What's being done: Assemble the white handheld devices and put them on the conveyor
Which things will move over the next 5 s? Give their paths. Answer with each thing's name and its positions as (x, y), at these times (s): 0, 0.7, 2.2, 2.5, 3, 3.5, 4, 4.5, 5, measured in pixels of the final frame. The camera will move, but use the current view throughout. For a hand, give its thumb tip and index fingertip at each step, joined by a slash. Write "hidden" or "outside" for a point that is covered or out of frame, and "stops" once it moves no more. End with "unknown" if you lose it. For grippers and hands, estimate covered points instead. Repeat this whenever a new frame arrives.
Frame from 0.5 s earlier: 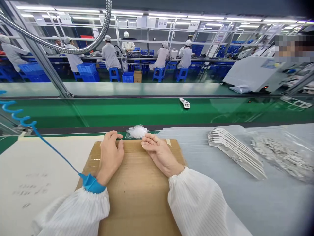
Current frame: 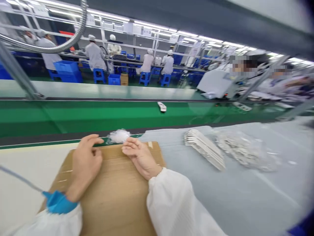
white handheld device body with circuit board: (161, 107) (161, 107) (128, 142) (122, 152) (102, 142) (86, 139) (89, 140) (91, 141) (94, 141)
left hand: (97, 149)/(104, 143) (106, 145)/(108, 145) (116, 146)/(115, 132) (129, 161)/(130, 165) (121, 150)/(116, 150) (108, 152)/(108, 143) (100, 135)/(111, 141) (111, 141)/(112, 147) (114, 142)/(116, 147)
right hand: (124, 152)/(130, 141) (122, 153)/(127, 142) (136, 128)/(134, 126) (129, 137)/(128, 136) (119, 132)/(124, 141) (124, 138)/(128, 136) (200, 140)/(202, 144) (202, 147)/(202, 151) (195, 143)/(196, 147)

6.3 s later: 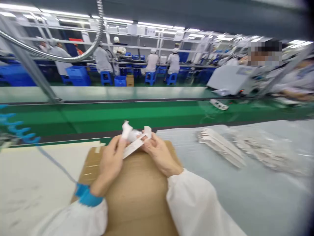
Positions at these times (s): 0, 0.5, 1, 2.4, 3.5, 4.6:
white handheld device body with circuit board: (126, 133) (136, 145) (128, 144) (120, 145) (15, 116) (15, 116)
white plastic cover shell: (136, 143) (137, 147) (129, 147) (120, 144) (15, 116) (15, 116)
left hand: (127, 140)/(129, 140) (145, 153)/(145, 144) (142, 151)/(137, 141) (127, 137)/(129, 138) (117, 144)/(119, 143) (116, 147)/(120, 148)
right hand: (144, 139)/(140, 132) (154, 130)/(144, 136) (148, 132)/(140, 138) (149, 133)/(139, 133) (141, 141)/(139, 141) (142, 139)/(142, 138)

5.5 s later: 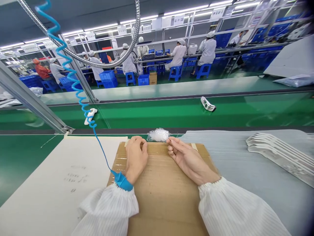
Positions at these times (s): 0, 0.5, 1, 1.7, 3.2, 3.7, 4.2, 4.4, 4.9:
white handheld device body with circuit board: (208, 104) (208, 104) (208, 104) (208, 104) (164, 146) (133, 133) (137, 131) (137, 132) (149, 137)
white plastic cover shell: hidden hidden hidden hidden hidden hidden hidden (265, 151) (163, 141)
left hand: (143, 144)/(147, 146) (144, 144)/(147, 146) (140, 143)/(146, 141) (141, 143)/(147, 142) (163, 152)/(167, 146) (140, 135)/(143, 138) (144, 133)/(145, 138) (147, 135)/(146, 137) (162, 144)/(155, 137)
right hand: (170, 140)/(170, 139) (170, 140)/(170, 139) (169, 141)/(170, 139) (170, 141)/(169, 140) (176, 138)/(175, 137) (165, 134)/(166, 137) (260, 146)/(272, 156) (270, 154)/(290, 163) (164, 134)/(167, 127)

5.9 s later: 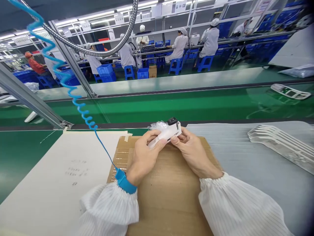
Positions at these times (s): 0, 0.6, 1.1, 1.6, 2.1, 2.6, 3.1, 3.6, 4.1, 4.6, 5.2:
white handheld device body with circuit board: (166, 130) (191, 145) (164, 140) (172, 135) (162, 139) (120, 112) (79, 112) stops
white plastic cover shell: (165, 136) (190, 150) (164, 142) (172, 138) (162, 137) (120, 112) (79, 112) stops
left hand: (166, 138)/(163, 133) (188, 161)/(182, 148) (174, 144)/(172, 134) (168, 145)/(166, 135) (154, 133)/(156, 143) (120, 119)/(122, 116) (162, 131)/(162, 129) (142, 137)/(144, 132) (147, 138)/(148, 134) (146, 137)/(145, 133) (145, 136)/(141, 128)
right hand: (170, 134)/(168, 126) (192, 125)/(189, 136) (168, 135)/(165, 138) (184, 123)/(178, 130) (174, 130)/(169, 132) (168, 135)/(168, 132) (169, 135)/(170, 131) (170, 135)/(173, 131) (171, 145)/(173, 132) stops

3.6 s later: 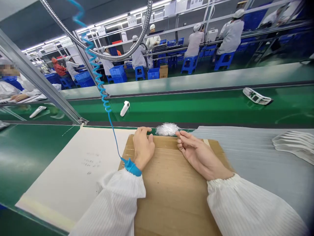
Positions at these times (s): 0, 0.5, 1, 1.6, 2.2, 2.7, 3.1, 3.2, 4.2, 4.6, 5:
white handheld device body with circuit board: (257, 97) (257, 97) (257, 97) (257, 97) (257, 97) (257, 97) (200, 99) (198, 99) (165, 139) (132, 127) (136, 126)
left hand: (151, 136)/(153, 131) (155, 137)/(156, 133) (154, 136)/(153, 132) (153, 136)/(150, 127) (153, 135)/(149, 126) (153, 136)/(151, 128) (152, 137)/(151, 130) (152, 137)/(151, 130) (172, 143)/(176, 141) (148, 126)/(152, 131) (151, 126)/(154, 130)
right hand: (178, 135)/(181, 132) (179, 145)/(182, 133) (179, 146)/(182, 134) (180, 146)/(183, 134) (180, 146)/(182, 134) (183, 134)/(184, 126) (204, 104)/(205, 99) (201, 106)/(202, 101) (186, 131)/(187, 135) (176, 129)/(177, 133) (304, 152)/(293, 150)

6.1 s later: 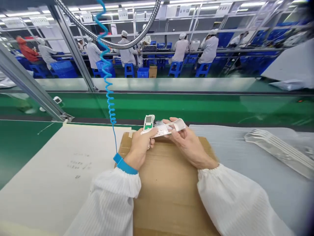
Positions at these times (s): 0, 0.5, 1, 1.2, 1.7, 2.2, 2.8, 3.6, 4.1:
white handheld device body with circuit board: (148, 126) (180, 126) (198, 142) (192, 135) (175, 137) (185, 134) (144, 122) (125, 106) (125, 106)
white plastic cover shell: (166, 129) (175, 131) (195, 147) (190, 139) (174, 138) (184, 136) (143, 122) (125, 106) (125, 106)
left hand: (159, 128)/(155, 132) (166, 134)/(165, 126) (190, 159)/(182, 142) (181, 149)/(175, 138) (179, 140)/(175, 130) (173, 141)/(173, 139) (140, 123)/(137, 123) (143, 125)/(141, 122) (149, 134)/(149, 127)
right hand: (170, 129)/(168, 121) (179, 129)/(173, 124) (193, 129)/(194, 134) (191, 124)/(188, 127) (175, 129)/(172, 134) (188, 123)/(183, 129) (176, 129)/(173, 129) (172, 133)/(173, 130) (172, 136)/(174, 130)

